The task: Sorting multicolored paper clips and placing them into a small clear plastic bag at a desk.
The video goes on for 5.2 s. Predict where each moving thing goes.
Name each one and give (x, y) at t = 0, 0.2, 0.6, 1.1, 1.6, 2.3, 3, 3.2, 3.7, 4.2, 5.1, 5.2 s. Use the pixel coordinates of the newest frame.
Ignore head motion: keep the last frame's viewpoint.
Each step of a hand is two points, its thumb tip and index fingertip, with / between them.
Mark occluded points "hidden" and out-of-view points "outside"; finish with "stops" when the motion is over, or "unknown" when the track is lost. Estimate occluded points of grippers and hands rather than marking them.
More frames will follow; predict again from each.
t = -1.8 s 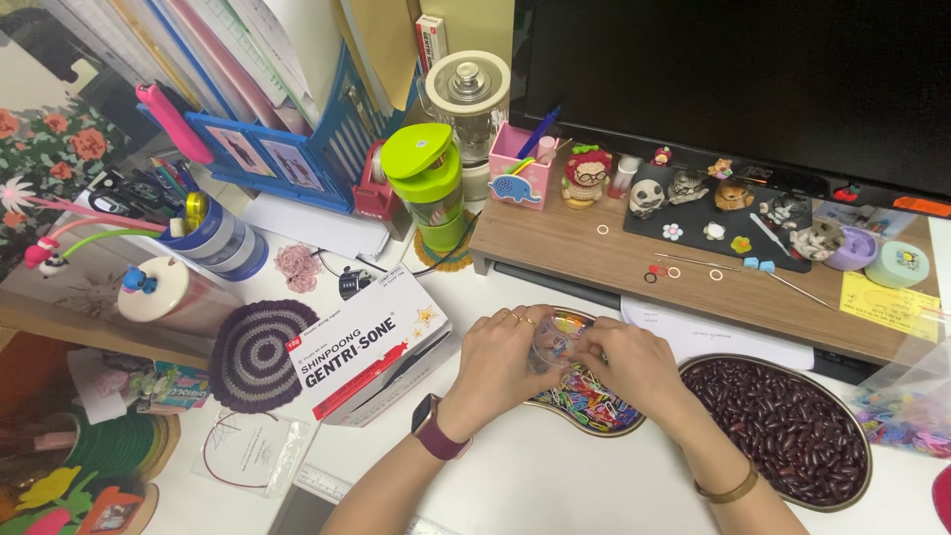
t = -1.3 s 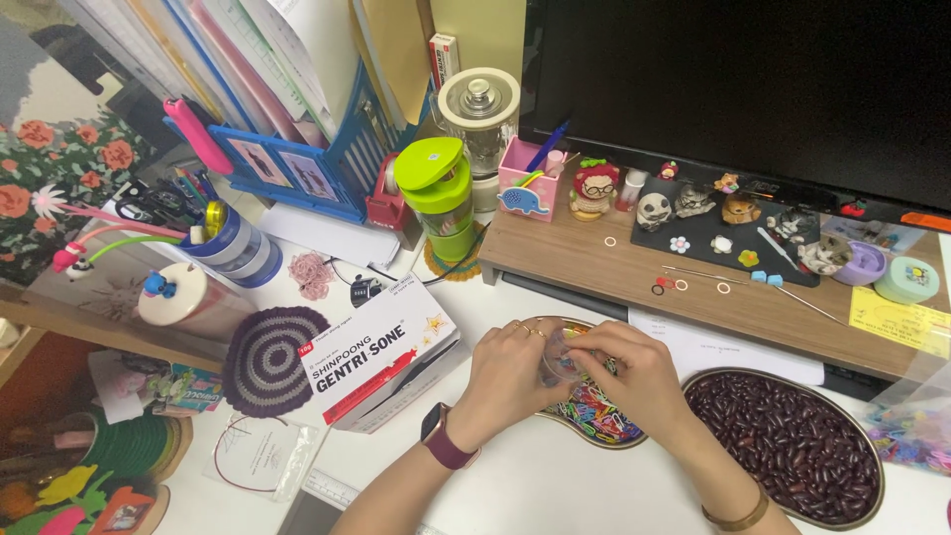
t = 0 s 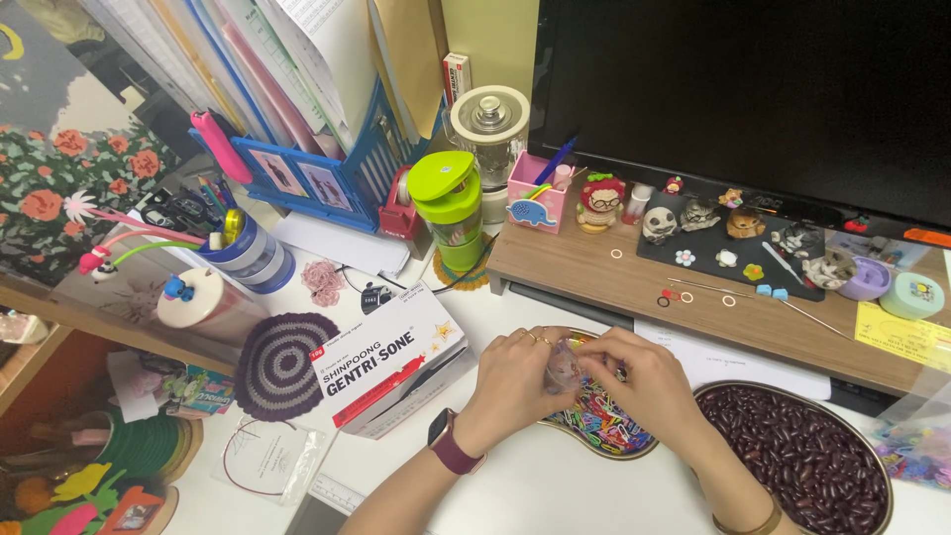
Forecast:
right hand: (586, 368)/(580, 358) (609, 383)/(621, 380) (604, 402)/(616, 404) (591, 372)/(594, 370) (607, 409)/(624, 398) (617, 379)/(621, 382) (597, 404)/(606, 369) (596, 399)/(602, 392) (608, 412)/(620, 395) (621, 389)/(622, 395) (597, 364)/(602, 360) (593, 392)/(608, 367)

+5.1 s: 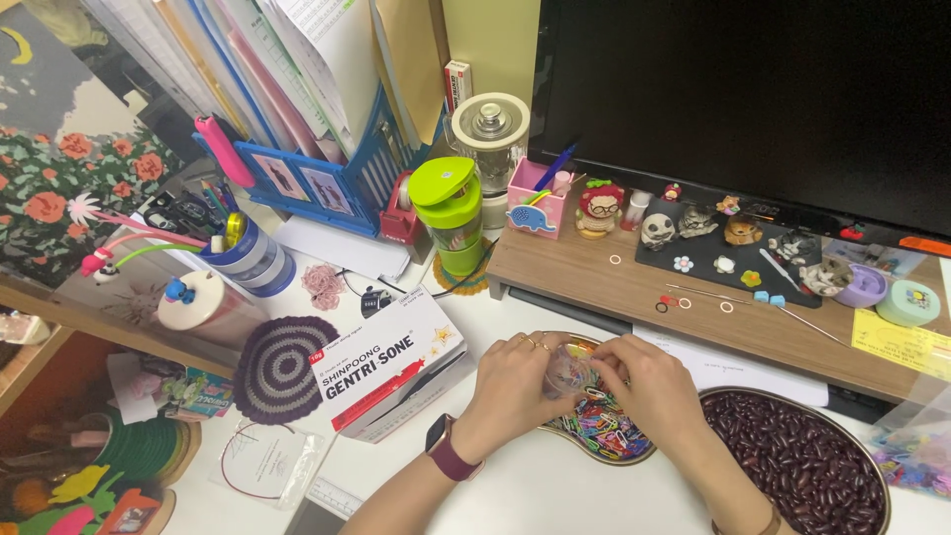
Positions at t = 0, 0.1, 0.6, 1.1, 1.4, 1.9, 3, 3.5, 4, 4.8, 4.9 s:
right hand: (597, 367)/(602, 363) (592, 395)/(608, 370) (608, 399)/(616, 401) (609, 382)/(608, 375) (597, 376)/(589, 368) (603, 419)/(606, 394) (619, 412)/(630, 403) (605, 368)/(612, 372) (582, 373)/(581, 359) (607, 401)/(614, 403) (607, 391)/(611, 391)

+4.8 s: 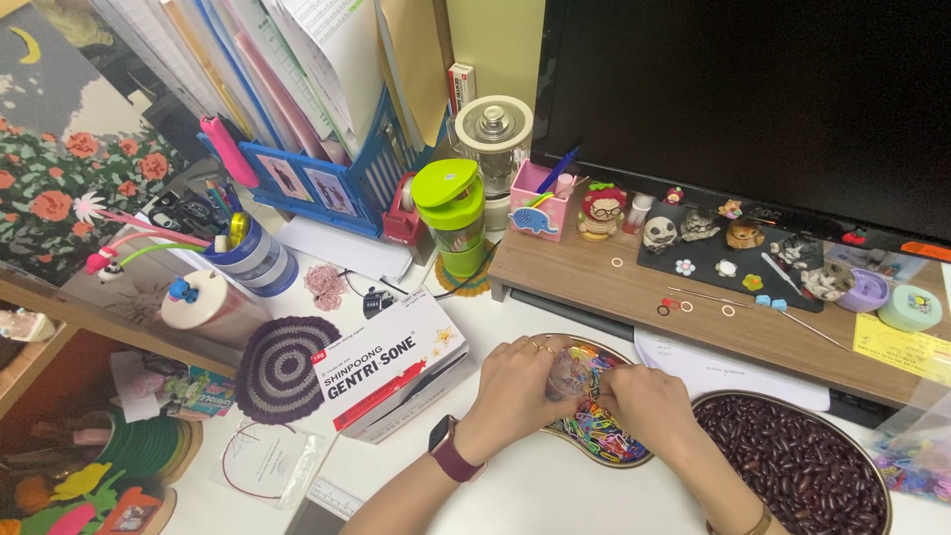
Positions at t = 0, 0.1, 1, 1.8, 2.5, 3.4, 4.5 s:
right hand: (608, 402)/(615, 405) (608, 392)/(612, 393) (584, 380)/(580, 365) (589, 373)/(580, 359) (610, 418)/(618, 410) (591, 371)/(589, 359) (592, 377)/(592, 372)

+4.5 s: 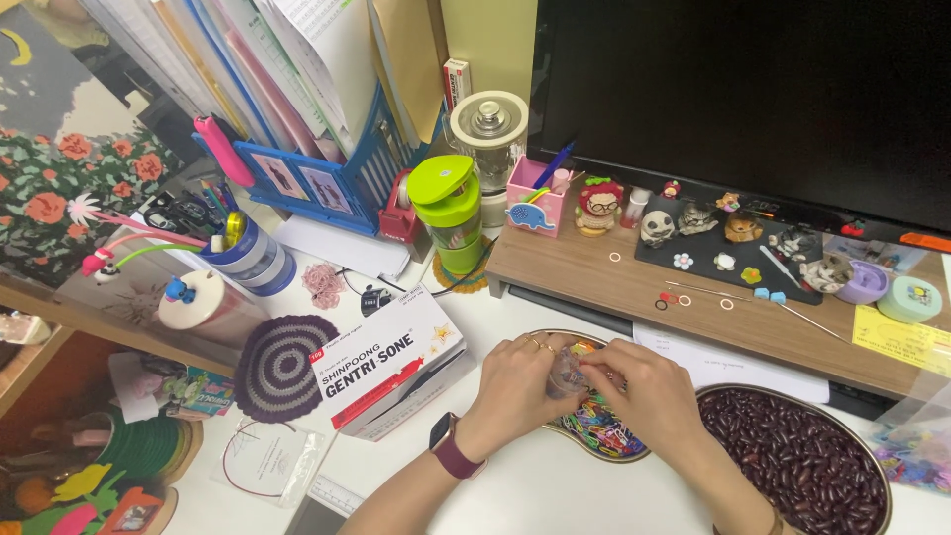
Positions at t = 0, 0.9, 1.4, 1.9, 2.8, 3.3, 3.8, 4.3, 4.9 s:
right hand: (589, 372)/(589, 367) (610, 386)/(613, 391) (595, 366)/(591, 361) (598, 386)/(596, 374) (614, 360)/(618, 365) (605, 423)/(624, 397) (595, 424)/(624, 396) (605, 396)/(616, 396) (606, 379)/(612, 377)

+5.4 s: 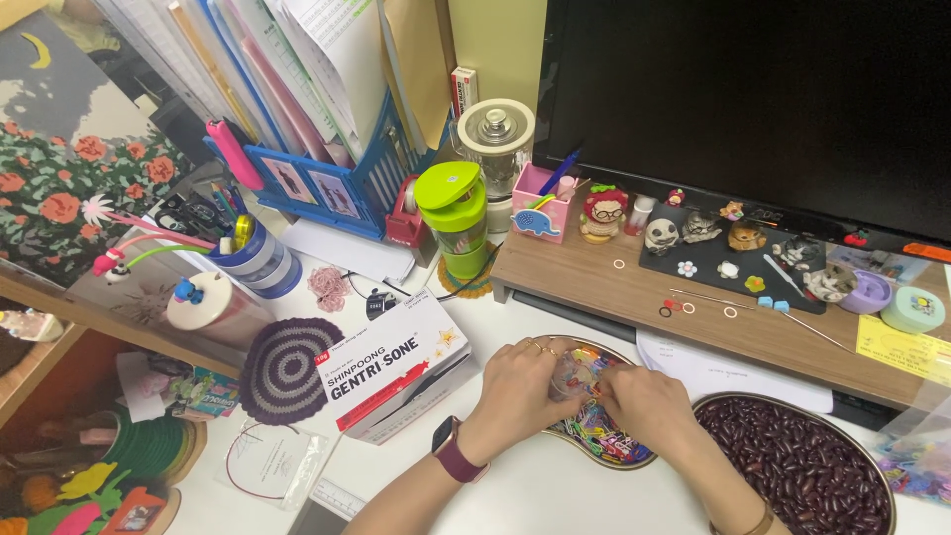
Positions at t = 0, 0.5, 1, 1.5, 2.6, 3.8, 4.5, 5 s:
right hand: (612, 399)/(622, 406) (592, 381)/(597, 379) (607, 418)/(617, 414) (621, 384)/(624, 389) (600, 379)/(600, 377) (610, 379)/(614, 382) (601, 412)/(605, 394) (608, 362)/(611, 364)

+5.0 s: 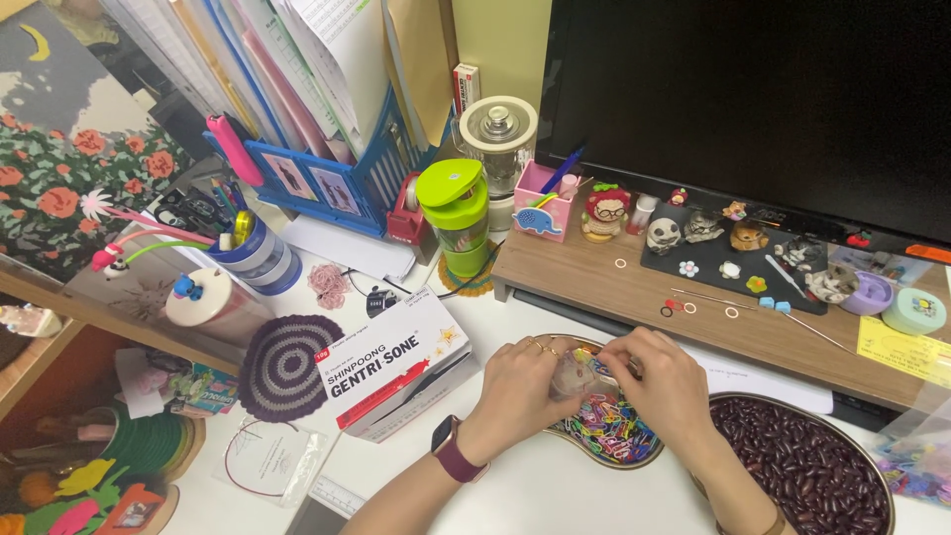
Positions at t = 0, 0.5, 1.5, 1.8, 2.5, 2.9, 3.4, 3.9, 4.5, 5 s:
right hand: (608, 361)/(611, 363) (607, 399)/(632, 390) (598, 371)/(590, 360) (611, 390)/(623, 384) (616, 397)/(624, 393) (597, 377)/(589, 363) (601, 409)/(604, 403) (606, 366)/(599, 354) (604, 394)/(608, 394) (608, 357)/(606, 353)

